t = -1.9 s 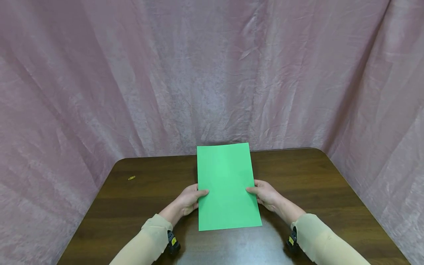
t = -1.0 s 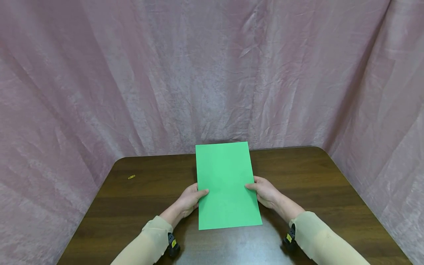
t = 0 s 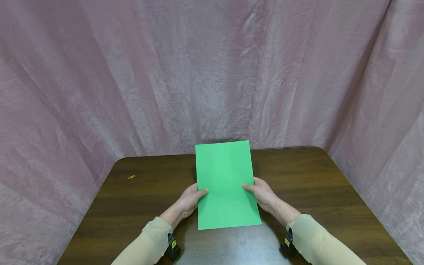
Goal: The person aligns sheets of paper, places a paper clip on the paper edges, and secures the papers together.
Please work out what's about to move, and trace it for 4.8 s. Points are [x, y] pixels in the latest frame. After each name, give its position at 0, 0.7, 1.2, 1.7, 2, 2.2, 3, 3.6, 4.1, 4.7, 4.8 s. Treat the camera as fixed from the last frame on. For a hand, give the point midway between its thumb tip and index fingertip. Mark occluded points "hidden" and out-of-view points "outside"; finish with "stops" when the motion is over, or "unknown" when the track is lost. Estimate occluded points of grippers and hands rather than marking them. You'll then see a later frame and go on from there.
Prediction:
left hand: [206, 186] [206, 185] [196, 176] [180, 171] [173, 176] [170, 178] [143, 180] [137, 182] unknown

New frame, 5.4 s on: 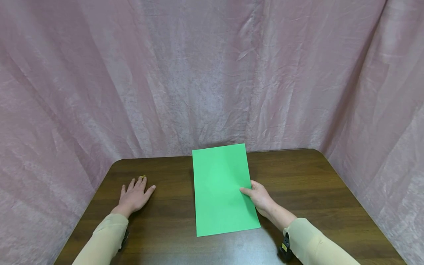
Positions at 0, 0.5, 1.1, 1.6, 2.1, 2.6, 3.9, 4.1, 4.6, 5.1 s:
yellow paper clip: [142, 177] [157, 176] [174, 180] [180, 185] [180, 189] hidden [181, 189] stops
left hand: [149, 181] [163, 182] [178, 189] [183, 194] [184, 196] [181, 191] [178, 188] stops

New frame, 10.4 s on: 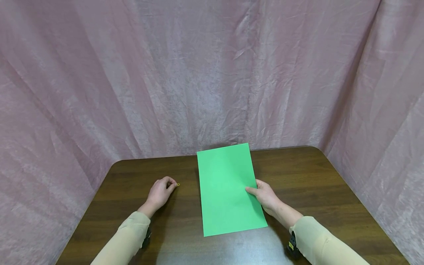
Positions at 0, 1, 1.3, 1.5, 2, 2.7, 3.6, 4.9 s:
yellow paper clip: [177, 185] [179, 176] [180, 174] [179, 173] [179, 168] [185, 162] [189, 151] [189, 151]
left hand: [175, 184] [176, 173] [176, 171] [175, 170] [175, 165] [180, 159] [183, 148] [185, 148]

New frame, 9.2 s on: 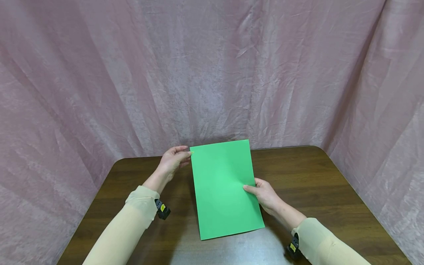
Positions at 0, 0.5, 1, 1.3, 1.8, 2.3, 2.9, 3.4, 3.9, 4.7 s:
left hand: [187, 149] [188, 150] [188, 150] [189, 150] [189, 151] [189, 152] [188, 149] [181, 152] [187, 169] [203, 188]

